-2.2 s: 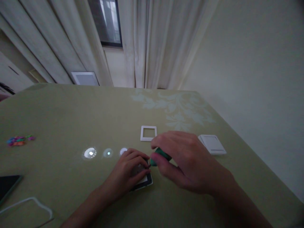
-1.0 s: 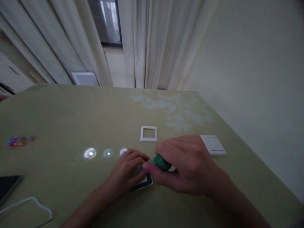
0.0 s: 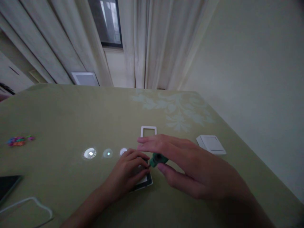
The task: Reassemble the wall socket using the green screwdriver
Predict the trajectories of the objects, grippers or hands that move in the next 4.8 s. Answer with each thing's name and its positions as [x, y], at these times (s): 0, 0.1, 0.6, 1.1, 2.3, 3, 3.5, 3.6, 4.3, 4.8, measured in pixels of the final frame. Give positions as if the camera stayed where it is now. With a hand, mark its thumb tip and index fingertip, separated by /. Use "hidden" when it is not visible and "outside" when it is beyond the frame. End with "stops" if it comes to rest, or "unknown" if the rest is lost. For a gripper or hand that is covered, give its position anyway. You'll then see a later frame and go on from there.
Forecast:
green screwdriver: [156, 160] [156, 158] [156, 157] [157, 158] [159, 154] [160, 154] [159, 155] [163, 155] [156, 158] [157, 159]
right hand: [153, 166]/[139, 153] [147, 162]/[146, 154] [143, 163]/[150, 155] [140, 169]/[154, 157] [153, 160]/[156, 150] [155, 162]/[152, 149] [152, 164]/[152, 151] [159, 160]/[149, 150] [145, 163]/[149, 154] [147, 169]/[147, 153]

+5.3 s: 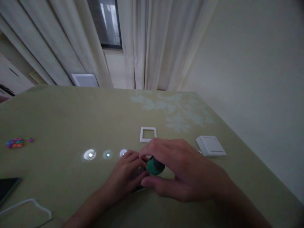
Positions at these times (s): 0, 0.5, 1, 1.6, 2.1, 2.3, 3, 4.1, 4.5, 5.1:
green screwdriver: [154, 167] [156, 161] [158, 159] [154, 158] [151, 156] [152, 158] [150, 159] [148, 156] [159, 176] [174, 213]
wall socket body: [140, 179] [142, 180] [142, 180] [142, 180] [142, 180] [142, 181] [142, 180] [141, 184] [143, 204] [143, 224]
left hand: [148, 171]/[148, 172] [147, 170]/[148, 170] [148, 170]/[148, 171] [148, 169]/[149, 170] [148, 170]/[147, 171] [149, 171]/[147, 171] [148, 171]/[151, 168] [148, 167]/[146, 167] [152, 177]/[147, 177] [149, 207]/[149, 191]
right hand: [141, 186]/[142, 165] [150, 169]/[143, 158] [156, 170]/[144, 152] [148, 168]/[144, 154] [148, 167]/[138, 148] [142, 171]/[147, 156] [141, 165]/[141, 158] [139, 157]/[135, 137] [149, 175]/[151, 157] [163, 210]/[172, 187]

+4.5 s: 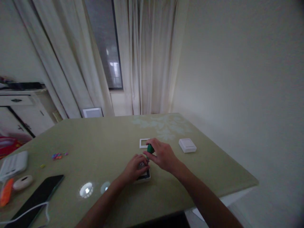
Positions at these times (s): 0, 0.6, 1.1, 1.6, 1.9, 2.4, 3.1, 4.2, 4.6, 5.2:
green screwdriver: [149, 151] [155, 160] [170, 161] [170, 160] [170, 160] [170, 160] hidden [170, 158] stops
wall socket body: [143, 172] [144, 183] [146, 167] [146, 166] [146, 166] [146, 166] [146, 166] [146, 166] [146, 166] [175, 141]
white square socket cover frame: [144, 143] [144, 143] [144, 143] [142, 142] [146, 163] [146, 165] [148, 160] [147, 165] [146, 167] [175, 141]
left hand: [148, 166]/[146, 168] [148, 186]/[147, 176] [146, 161]/[148, 152] [142, 149]/[139, 150] [144, 170]/[142, 168] [141, 175]/[146, 159] [143, 170]/[152, 152] [142, 177]/[144, 156] [140, 181]/[143, 158] [142, 176]/[141, 153]
right hand: [144, 153]/[145, 144] [151, 161]/[154, 152] [171, 164]/[173, 166] [172, 165]/[167, 163] [171, 165]/[167, 163] [171, 165]/[167, 163] [150, 152]/[147, 148] [148, 159]/[152, 160] [147, 155]/[148, 157] [173, 152]/[177, 138]

